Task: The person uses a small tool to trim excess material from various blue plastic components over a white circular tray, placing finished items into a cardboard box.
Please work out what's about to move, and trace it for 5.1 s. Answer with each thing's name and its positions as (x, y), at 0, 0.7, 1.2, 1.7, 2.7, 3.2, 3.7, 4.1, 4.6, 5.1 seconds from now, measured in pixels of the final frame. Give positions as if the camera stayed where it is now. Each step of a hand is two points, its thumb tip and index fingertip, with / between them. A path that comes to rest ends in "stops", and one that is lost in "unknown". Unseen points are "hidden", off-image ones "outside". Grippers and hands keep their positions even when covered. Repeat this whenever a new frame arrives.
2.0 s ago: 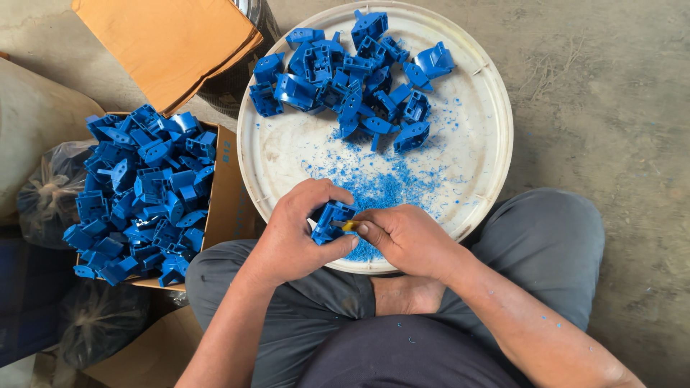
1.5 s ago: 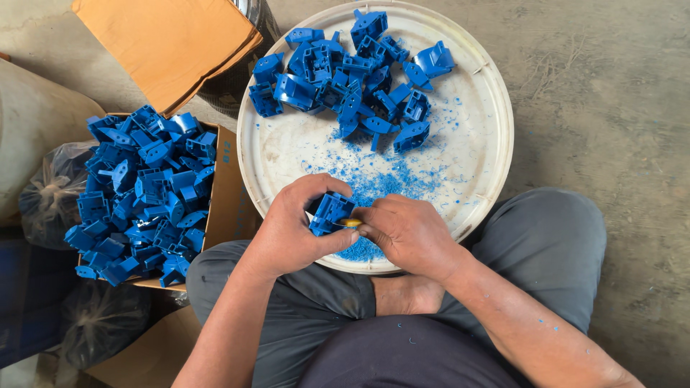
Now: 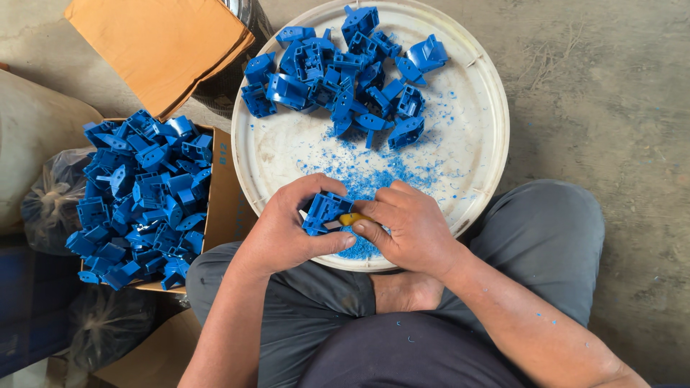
right hand: (355, 229)/(356, 210) (352, 232)/(357, 210) (356, 235)/(356, 212) (353, 233)/(356, 214) (357, 235)/(358, 211) (358, 227)/(360, 219) (358, 230)/(363, 225) (358, 231)/(363, 230) (359, 227)/(368, 224) (359, 225)/(370, 225)

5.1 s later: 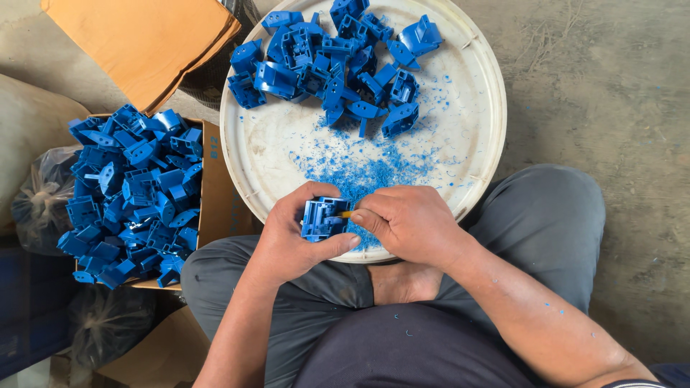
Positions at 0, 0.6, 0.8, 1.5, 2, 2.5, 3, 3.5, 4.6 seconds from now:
blue plastic housing: (323, 219) (324, 220) (322, 218) (319, 220) (319, 220) (321, 218) (319, 217) (326, 218) (356, 220)
yellow utility knife: (346, 214) (346, 223) (347, 222) (351, 220) (352, 220) (349, 219) (352, 213) (350, 221) (407, 194)
left hand: (357, 243)/(342, 204) (354, 244)/(340, 205) (354, 244)/(338, 203) (349, 250)/(337, 204) (350, 249)/(339, 203) (355, 239)/(340, 200) (355, 244)/(337, 200) (358, 246)/(342, 200) (351, 198)/(353, 190)
right hand: (354, 218)/(366, 218) (353, 226)/(362, 224) (353, 227)/(360, 223) (351, 232)/(356, 218) (352, 231)/(356, 214) (355, 228)/(355, 212) (358, 220)/(362, 215) (358, 227)/(365, 221) (406, 210)/(394, 205)

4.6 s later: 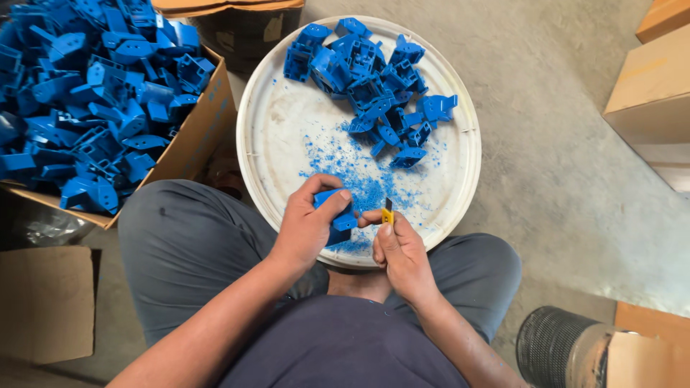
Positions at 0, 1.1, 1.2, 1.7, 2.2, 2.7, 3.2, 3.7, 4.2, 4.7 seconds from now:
blue plastic housing: (337, 217) (337, 215) (337, 209) (320, 216) (13, 8) hidden hidden hidden hidden hidden
blue plastic housing: (409, 157) (409, 157) (409, 157) (409, 157) (409, 157) (409, 157) (423, 160) (401, 153) (316, 181) (312, 180)
yellow utility knife: (388, 216) (354, 236) (357, 236) (372, 233) (363, 219) (355, 215) (356, 214) (355, 212) (345, 212) (338, 218)
left hand: (347, 196)/(346, 190) (345, 206)/(341, 188) (343, 203)/(340, 185) (318, 200)/(312, 190) outside (178, 100)/(169, 95) (391, 177)/(400, 152) (372, 153)/(378, 135) (294, 189)/(293, 173) (302, 190)/(301, 173)
right hand: (383, 228)/(368, 219) (358, 235)/(360, 249) (350, 247)/(353, 257) (354, 235)/(352, 220) (345, 222)/(344, 214) (361, 226)/(352, 208) (358, 224)/(346, 212) (357, 219)/(349, 211) (338, 221)/(343, 206) (335, 219)/(337, 212)

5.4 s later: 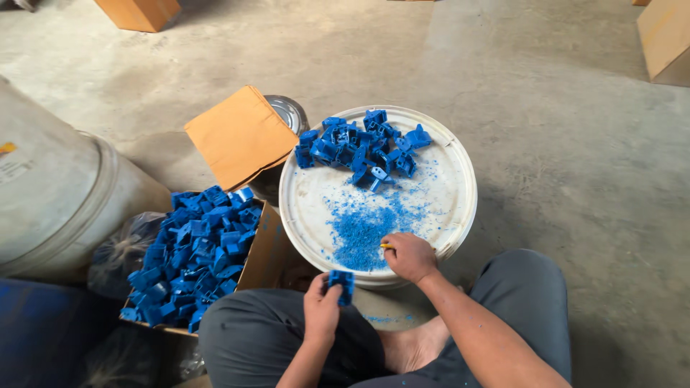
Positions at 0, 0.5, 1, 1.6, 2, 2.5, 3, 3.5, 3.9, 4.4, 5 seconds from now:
blue plastic housing: (341, 287) (371, 294) (378, 303) (326, 285) (325, 281) (318, 241) (323, 204) (323, 202) (326, 203) stops
yellow utility knife: (386, 246) (391, 240) (391, 240) (395, 246) (394, 270) (386, 230) (352, 199) (355, 208) (357, 213) (361, 216) (360, 224)
left hand: (340, 282)/(339, 272) (363, 287)/(365, 277) (369, 300)/(371, 288) (317, 284)/(314, 271) (325, 276)/(323, 261) (330, 237)/(330, 226) (329, 194)/(336, 197) (333, 196)/(340, 203) (338, 198)/(340, 201) stops
right hand: (389, 248)/(384, 241) (392, 244)/(387, 233) (392, 241)/(387, 233) (393, 248)/(390, 240) (388, 274)/(389, 262) (383, 234)/(384, 224) (355, 201)/(350, 196) (336, 232)/(350, 210) (336, 241)/(357, 219) (342, 248)/(367, 226) (342, 243)/(374, 232)

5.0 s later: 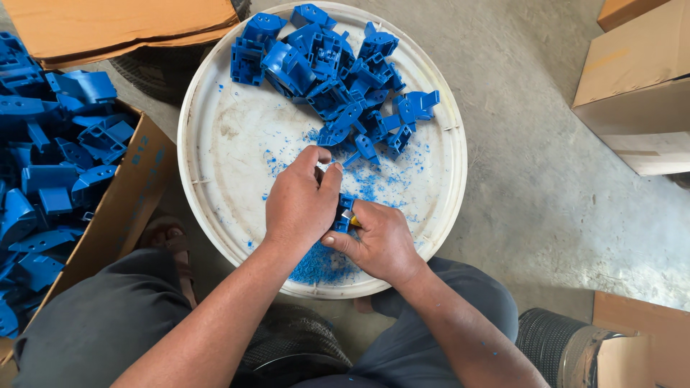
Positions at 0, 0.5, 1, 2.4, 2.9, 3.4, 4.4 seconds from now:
yellow utility knife: (354, 220) (354, 230) (369, 201) (359, 210) stops
left hand: (336, 166)/(329, 162) (332, 164)/(326, 163) (322, 163)/(335, 185) (331, 174)/(333, 199) (330, 175)/(332, 202) stops
right hand: (321, 246)/(366, 234) (325, 235)/(365, 239) (341, 213)/(357, 209) (323, 229)/(357, 216) (323, 227)/(357, 215) (323, 229)/(357, 215) (323, 231)/(361, 220)

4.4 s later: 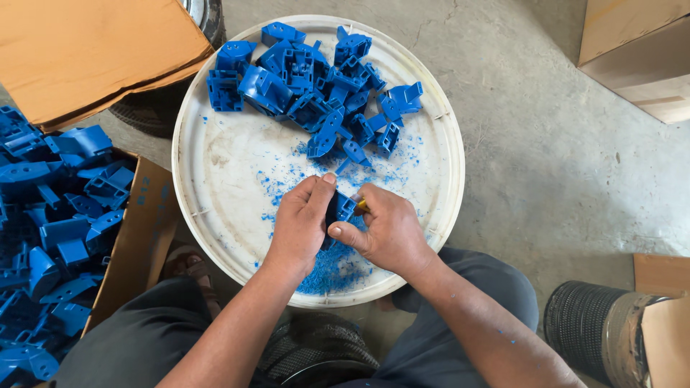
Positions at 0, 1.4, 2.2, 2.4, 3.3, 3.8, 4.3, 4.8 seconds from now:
blue plastic housing: (340, 212) (339, 210) (328, 199) (327, 200) (315, 199) stops
yellow utility knife: (361, 205) (355, 215) (348, 201) (346, 204) (346, 203) (342, 200) (339, 203) (333, 214)
left hand: (327, 176)/(331, 205) (327, 178)/(324, 208) (311, 174)/(316, 197) (312, 172)/(315, 197) (296, 169)/(304, 192) (302, 172)/(310, 192) stops
right hand: (327, 232)/(365, 215) (329, 229)/(361, 226) (320, 220)/(349, 204) (319, 221)/(348, 209) (317, 216)/(341, 212) (315, 218)/(344, 205) (315, 217)/(343, 208) (311, 221)/(339, 225)

